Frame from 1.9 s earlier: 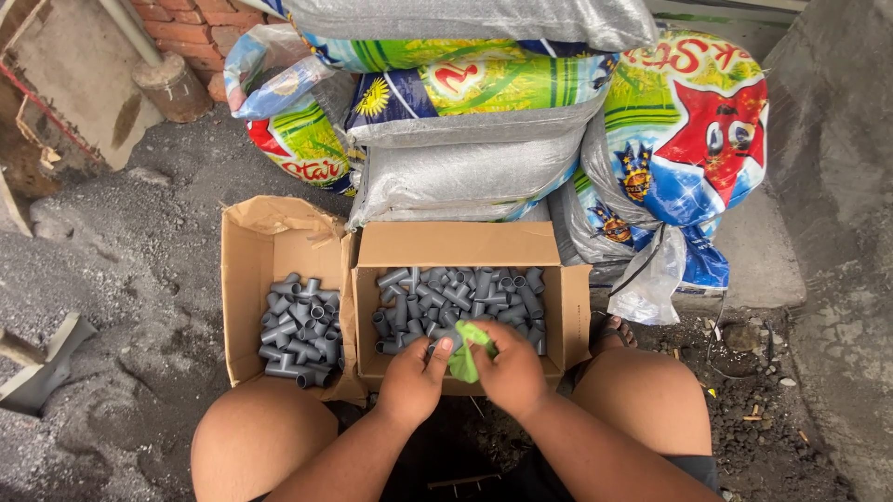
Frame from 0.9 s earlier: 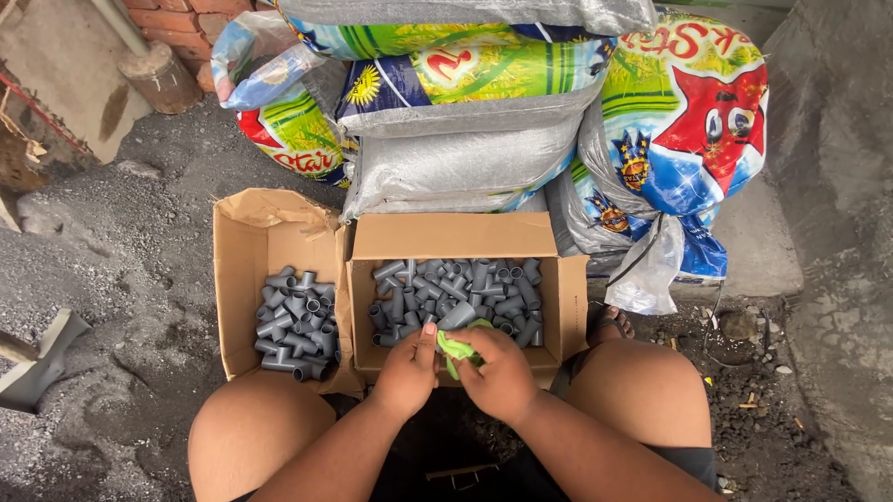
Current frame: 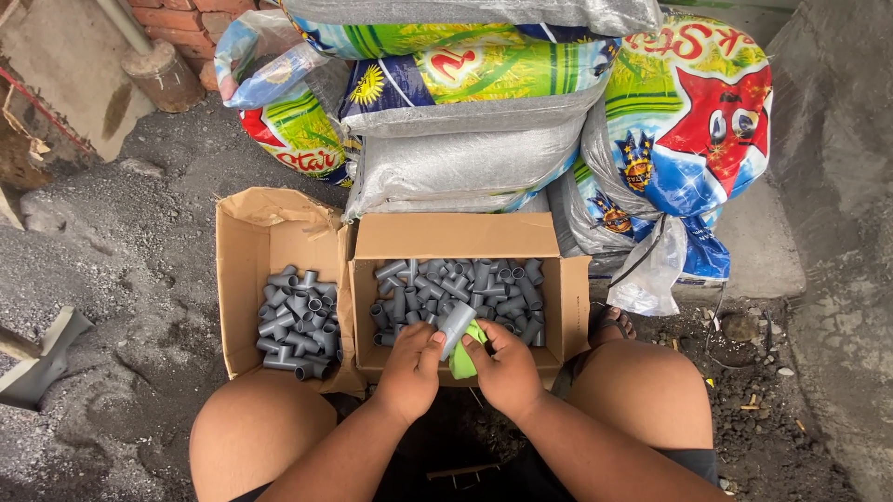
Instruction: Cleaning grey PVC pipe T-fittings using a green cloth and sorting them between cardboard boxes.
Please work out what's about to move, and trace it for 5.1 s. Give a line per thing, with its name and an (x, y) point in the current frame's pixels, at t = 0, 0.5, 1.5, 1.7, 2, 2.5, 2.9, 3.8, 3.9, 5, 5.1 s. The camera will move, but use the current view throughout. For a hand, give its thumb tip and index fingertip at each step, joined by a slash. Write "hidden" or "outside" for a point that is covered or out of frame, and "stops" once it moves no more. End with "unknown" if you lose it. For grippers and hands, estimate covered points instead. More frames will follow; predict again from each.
grey PVC T-fitting: (452, 330) (450, 335) (445, 330) (444, 329) (446, 329) (444, 335) (444, 335) (434, 326) (435, 326) stops
left hand: (437, 334)/(441, 356) (431, 337)/(447, 358) (445, 334)/(454, 332) (443, 338)/(449, 326) (444, 343)/(442, 322) (443, 350)/(439, 332) (444, 351)/(441, 334) (431, 339)/(432, 327) stops
right hand: (467, 338)/(465, 322) (469, 341)/(470, 325) (467, 351)/(458, 325) (473, 340)/(467, 315) (471, 333)/(471, 317) (468, 335)/(465, 322) (471, 335)/(469, 325) (467, 353)/(450, 338) (465, 353)/(448, 337) (467, 345)/(462, 329) (461, 351)/(456, 336)

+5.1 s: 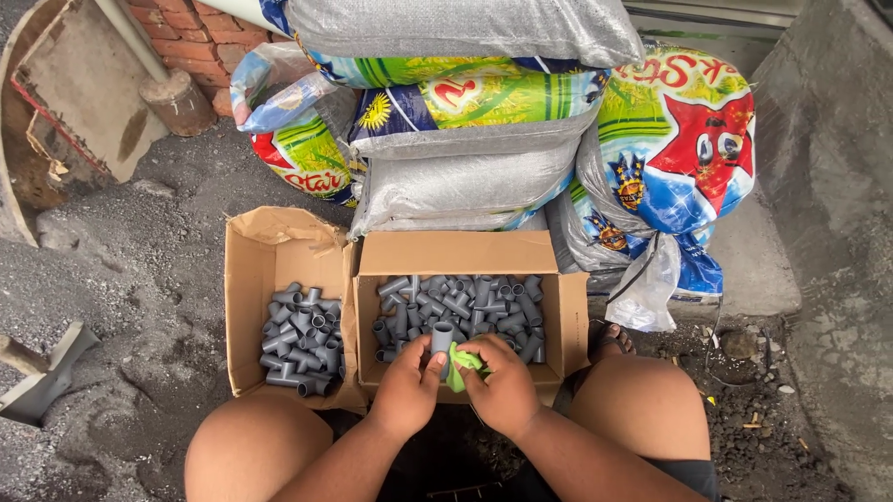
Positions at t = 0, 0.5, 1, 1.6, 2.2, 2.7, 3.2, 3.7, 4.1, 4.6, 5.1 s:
left hand: (441, 355)/(440, 337) (441, 355)/(443, 342) (448, 363)/(449, 351) (447, 362)/(445, 351) (444, 360)/(443, 350) (441, 360)/(442, 352) (440, 360)/(442, 355) (442, 361)/(442, 359) (439, 360)/(439, 360) (436, 357)/(435, 359) (429, 355)/(432, 364)
right hand: (464, 362)/(459, 348) (465, 359)/(462, 345) (473, 346)/(470, 334) (468, 358)/(464, 337) (465, 358)/(462, 338) (466, 357)/(462, 338) (469, 354)/(466, 337) (464, 362)/(459, 344) (460, 364)/(456, 346) (455, 372)/(449, 352) (452, 376)/(445, 354)

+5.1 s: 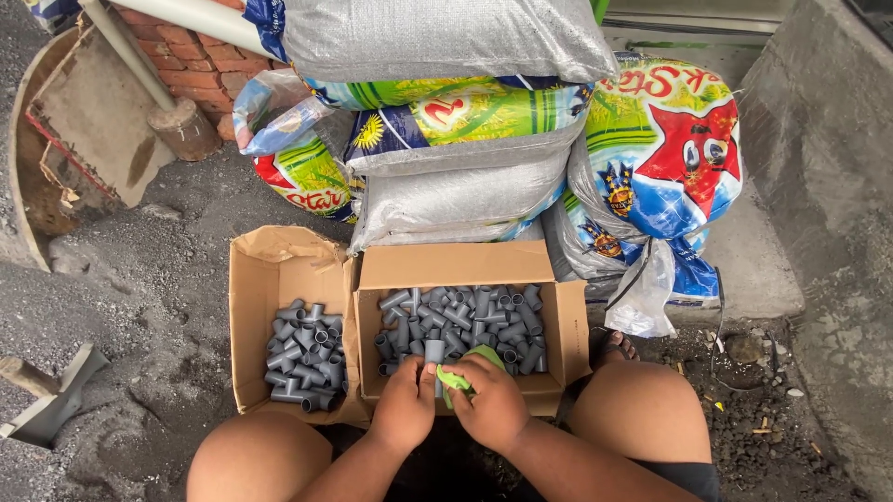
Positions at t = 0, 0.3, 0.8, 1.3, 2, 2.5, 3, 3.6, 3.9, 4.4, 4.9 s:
grey PVC T-fitting: (434, 360) (433, 359) (437, 357) (442, 355) (439, 360) (444, 362) (441, 366) (454, 364) (459, 367) (449, 371) (451, 380)
green cloth: (459, 374) (460, 372) (456, 376) (453, 380) (462, 375) (460, 376) (458, 379) (477, 372) (475, 380) (466, 390) (478, 375)
left hand: (430, 366)/(433, 375) (427, 363)/(431, 371) (432, 365)/(439, 359) (430, 365)/(437, 356) (436, 373)/(436, 344) (446, 384)/(438, 345) (445, 385)/(441, 363) (461, 383)/(454, 367) (464, 387)/(456, 376) (454, 394)/(447, 383) (461, 392)/(458, 366)
right hand: (453, 386)/(446, 364) (452, 383)/(445, 366) (451, 385)/(443, 369) (450, 382)/(445, 366) (460, 373)/(457, 358) (459, 379)/(452, 364) (458, 383)/(449, 366) (481, 368)/(476, 349) (480, 384)/(470, 365) (463, 393)/(456, 370) (478, 377)/(471, 359)

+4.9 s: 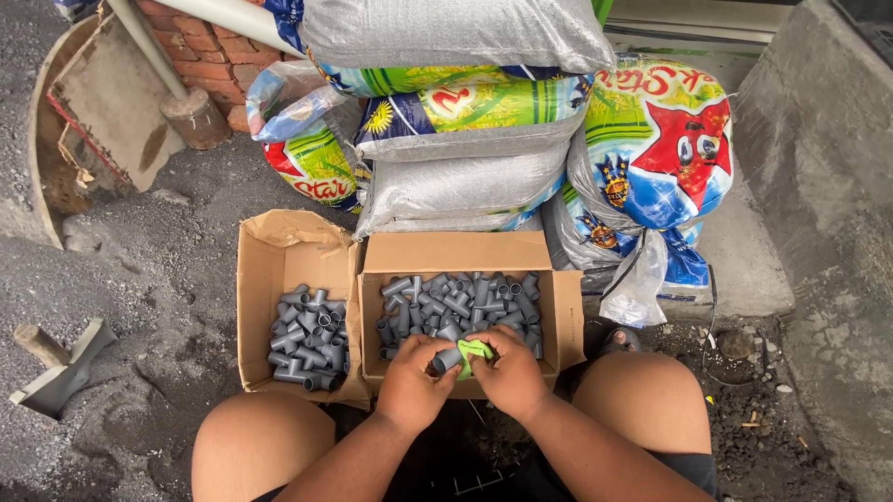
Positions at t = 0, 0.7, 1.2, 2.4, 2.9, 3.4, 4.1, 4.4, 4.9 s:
grey PVC T-fitting: (446, 357) (445, 341) (442, 328) (432, 337) (420, 337) (432, 326) (434, 346) stops
green cloth: (473, 353) (472, 344) (470, 333) (454, 339) (442, 345) (456, 335) (449, 342) stops
left hand: (457, 369)/(453, 344) (452, 363)/(443, 341) (447, 345)/(434, 333) (425, 348)/(429, 338) (418, 352)/(420, 337) (423, 340)/(427, 327) (414, 336)/(431, 336) (414, 336)/(431, 342) (406, 333)/(423, 345)
right hand: (472, 355)/(467, 338) (474, 338)/(473, 335) (469, 329)/(469, 315) (452, 329)/(449, 330) (440, 335)/(441, 338) (459, 330)/(456, 324) (452, 347)/(438, 337) stops

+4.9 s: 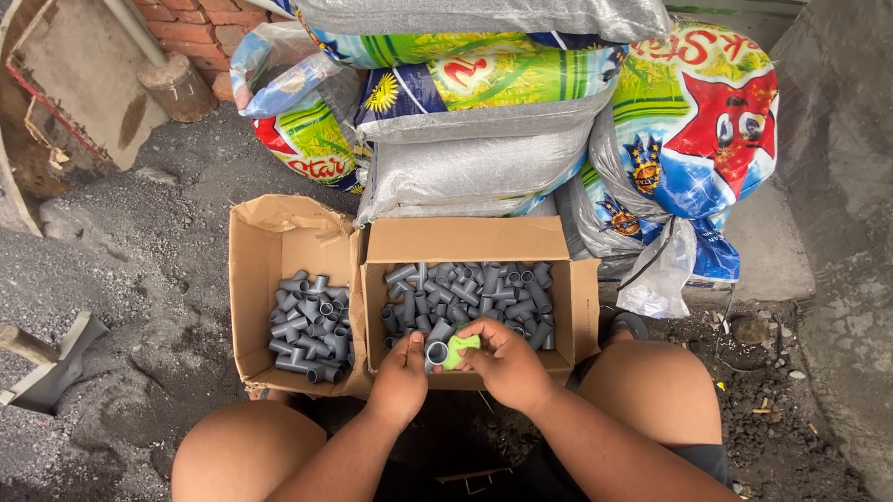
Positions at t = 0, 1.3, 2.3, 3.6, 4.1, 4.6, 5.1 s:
grey PVC T-fitting: (438, 344) (436, 356) (437, 359) stops
left hand: (415, 333)/(433, 344) (420, 334)/(430, 343) (425, 336)/(435, 375) (422, 334)/(437, 377) (418, 333)/(430, 396) (420, 334)/(434, 388) (420, 331)/(438, 381)
right hand: (463, 350)/(457, 341) (455, 355)/(453, 346) (451, 364)/(451, 353) (456, 357)/(457, 343) (459, 358)/(460, 341) (455, 364)/(455, 350) (454, 369)/(454, 353)

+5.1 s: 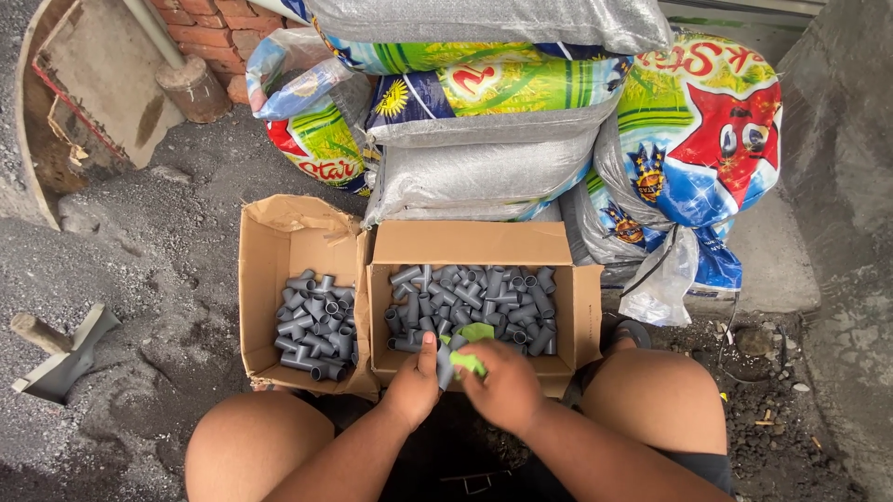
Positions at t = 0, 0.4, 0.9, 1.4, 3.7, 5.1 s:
grey PVC T-fitting: (446, 363) (454, 356) (457, 352) (463, 354) (480, 334) (457, 327)
left hand: (427, 331)/(444, 380) (433, 326)/(446, 377) (440, 324)/(457, 361) (453, 328)/(463, 344) unknown
right hand: (459, 369)/(460, 353) (475, 358)/(472, 338) (466, 363)/(464, 348) (469, 363)/(467, 350) (471, 338)/(481, 314) (470, 349)/(469, 334)

